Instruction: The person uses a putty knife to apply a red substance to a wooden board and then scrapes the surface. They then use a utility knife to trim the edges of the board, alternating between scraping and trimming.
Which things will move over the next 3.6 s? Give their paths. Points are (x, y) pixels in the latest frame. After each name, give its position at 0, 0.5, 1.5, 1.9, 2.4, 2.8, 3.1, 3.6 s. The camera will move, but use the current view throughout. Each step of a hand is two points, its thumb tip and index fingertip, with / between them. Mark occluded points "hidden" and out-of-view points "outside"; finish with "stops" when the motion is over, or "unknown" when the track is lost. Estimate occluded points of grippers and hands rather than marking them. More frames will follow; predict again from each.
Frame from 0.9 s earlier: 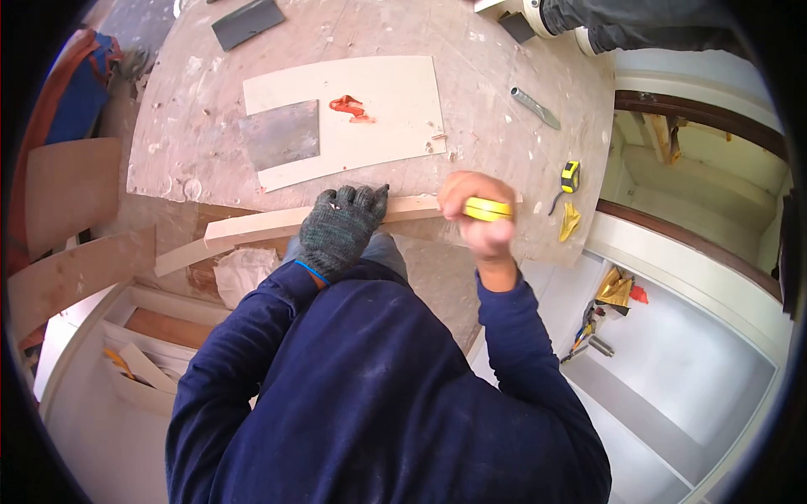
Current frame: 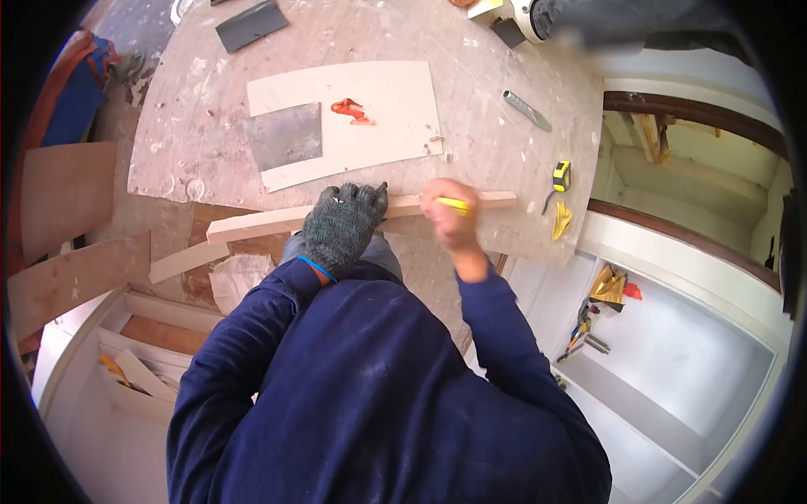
yellow-handled putty knife: (446, 203) (477, 186) (466, 205) (480, 188) (477, 194) (466, 199) (478, 204) (525, 200)
long narrow wooden board: (366, 210) (364, 212) (372, 211) (374, 212) (374, 211) (374, 212) (375, 212) (398, 222)
left hand: (371, 217)/(383, 189) (370, 219)/(382, 192) (372, 220)/(386, 190) (375, 217)/(388, 187) (374, 219)/(388, 186) (372, 220)/(389, 192) (372, 221)/(390, 193) (378, 239)/(396, 207)
right hand: (423, 201)/(431, 205) (517, 173)/(480, 182) (463, 223)/(453, 215) (517, 170)/(485, 179) (460, 187)/(452, 197) (473, 192)/(457, 202) (459, 205)/(452, 208) (582, 195)/(556, 191)

